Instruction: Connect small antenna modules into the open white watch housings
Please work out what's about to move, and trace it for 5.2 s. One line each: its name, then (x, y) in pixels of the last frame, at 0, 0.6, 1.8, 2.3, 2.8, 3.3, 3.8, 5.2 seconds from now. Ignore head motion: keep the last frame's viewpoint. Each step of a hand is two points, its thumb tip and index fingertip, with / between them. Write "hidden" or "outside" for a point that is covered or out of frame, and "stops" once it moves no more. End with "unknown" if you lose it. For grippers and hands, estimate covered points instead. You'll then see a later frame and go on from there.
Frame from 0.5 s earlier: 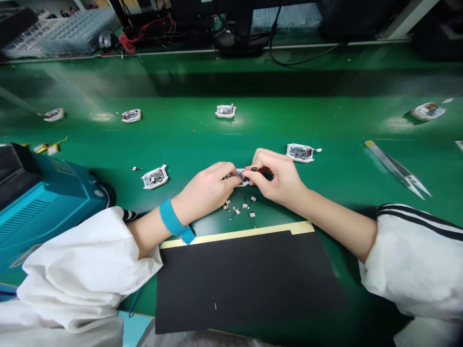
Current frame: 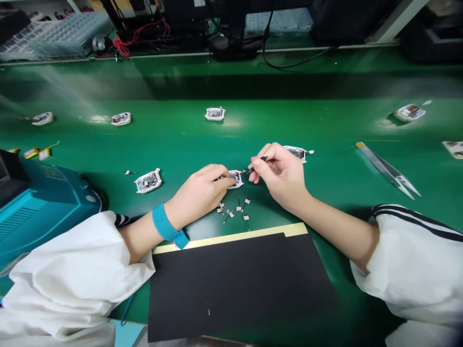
open white watch housing: (234, 179) (237, 178) hidden hidden (224, 176) (221, 180) (223, 175) hidden

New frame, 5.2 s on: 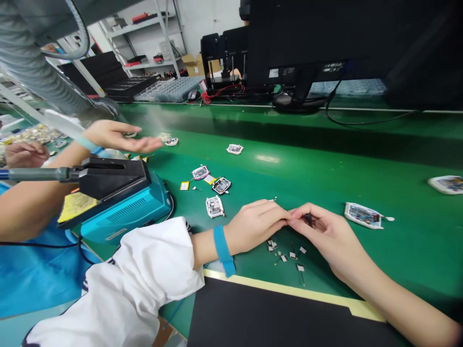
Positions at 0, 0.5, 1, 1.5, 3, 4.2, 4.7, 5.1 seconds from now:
left hand: (290, 222)/(293, 221) (287, 220)/(288, 217) (285, 216)/(288, 213) (284, 214)/(287, 213) (274, 213)/(282, 210) (276, 221)/(285, 220) stops
right hand: (288, 218)/(290, 221) (289, 217)/(290, 221) (290, 213)/(292, 218) (291, 215)/(294, 220) (282, 225)/(276, 210) stops

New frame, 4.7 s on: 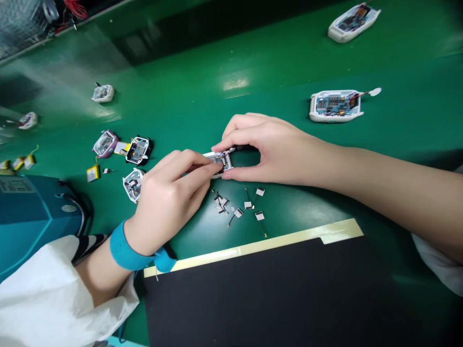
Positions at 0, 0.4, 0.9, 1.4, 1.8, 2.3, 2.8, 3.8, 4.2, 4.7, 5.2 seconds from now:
black plastic pry tool: hidden hidden hidden (254, 139) (231, 153) (230, 159) (229, 158) (241, 137) (235, 147) stops
left hand: (212, 177)/(227, 169) (213, 177)/(227, 169) (213, 177)/(226, 172) (215, 174)/(224, 169) (215, 174)/(222, 172) (214, 173)/(216, 179) (213, 172)/(218, 176) (213, 174)/(227, 169) (214, 172)/(224, 168) (213, 174)/(224, 170) (213, 173)/(227, 172)
right hand: (222, 174)/(215, 156) (224, 174)/(216, 158) (227, 159)/(219, 155) (243, 146)/(245, 139) (215, 160)/(231, 157) (214, 167)/(231, 164) (213, 161)/(241, 167) (229, 131)/(269, 135) (219, 149)/(260, 144) (223, 145)/(262, 146) (224, 144)/(260, 145)

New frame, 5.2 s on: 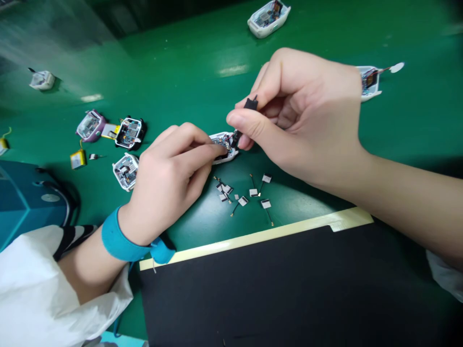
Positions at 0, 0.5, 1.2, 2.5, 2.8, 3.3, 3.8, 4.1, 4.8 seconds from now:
black plastic pry tool: (244, 120) (244, 121) (236, 130) (247, 107) (246, 108) (245, 113) (247, 115) stops
left hand: (215, 156)/(230, 156) (216, 154)/(229, 154) (217, 158)/(229, 154) (212, 155)/(225, 153) (213, 154)/(225, 148) (213, 154)/(231, 152) (212, 152)/(230, 150) (210, 150)/(228, 148) (214, 151)/(227, 144)
right hand: (231, 118)/(275, 117) (230, 117)/(269, 115) (223, 130)/(254, 138) (233, 89)/(274, 101) (227, 97)/(274, 107) (224, 107)/(273, 111) (231, 107)/(278, 109) (232, 105)/(267, 105) (229, 106)/(275, 106)

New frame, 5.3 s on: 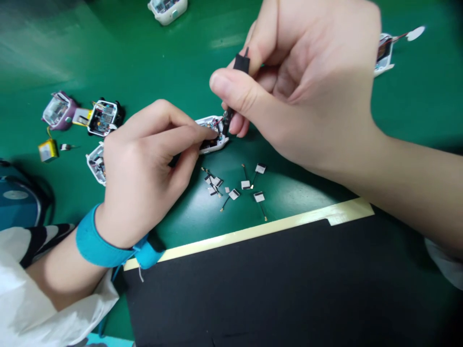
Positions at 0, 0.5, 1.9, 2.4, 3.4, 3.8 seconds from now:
open white watch housing: (211, 134) (211, 134) (212, 134) (209, 133) (197, 141) (199, 143)
black plastic pry tool: (234, 92) (234, 92) (232, 91) (224, 99) (206, 124) (208, 133)
left hand: (197, 139)/(218, 135) (197, 138)/(214, 136) (202, 139)/(218, 140) (201, 138)/(218, 143) (195, 149)/(208, 148) (198, 153)/(206, 155)
right hand: (207, 74)/(263, 76) (211, 69)/(263, 73) (212, 81)/(251, 76) (205, 96)/(259, 96) (193, 137)/(217, 142) (197, 145)/(215, 149)

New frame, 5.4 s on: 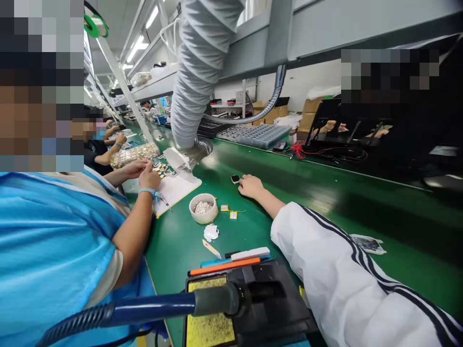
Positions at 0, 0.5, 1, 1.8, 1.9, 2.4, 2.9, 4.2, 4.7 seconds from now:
open white watch housing: outside outside outside (344, 229) (381, 255) outside stops
open white watch housing: (367, 244) (367, 244) (398, 275) hidden hidden hidden hidden hidden hidden
purple watch housing with battery: (332, 279) (332, 279) (332, 279) (332, 279) (332, 279) (330, 280) (309, 264) hidden hidden
black watch housing with battery: (398, 345) (398, 345) (398, 345) (398, 345) (398, 345) (398, 345) outside hidden outside
right hand: (239, 188)/(241, 183) (232, 184)/(234, 180) (421, 265)/(417, 285) (349, 237)/(347, 227) (383, 267)/(386, 259) outside outside unknown

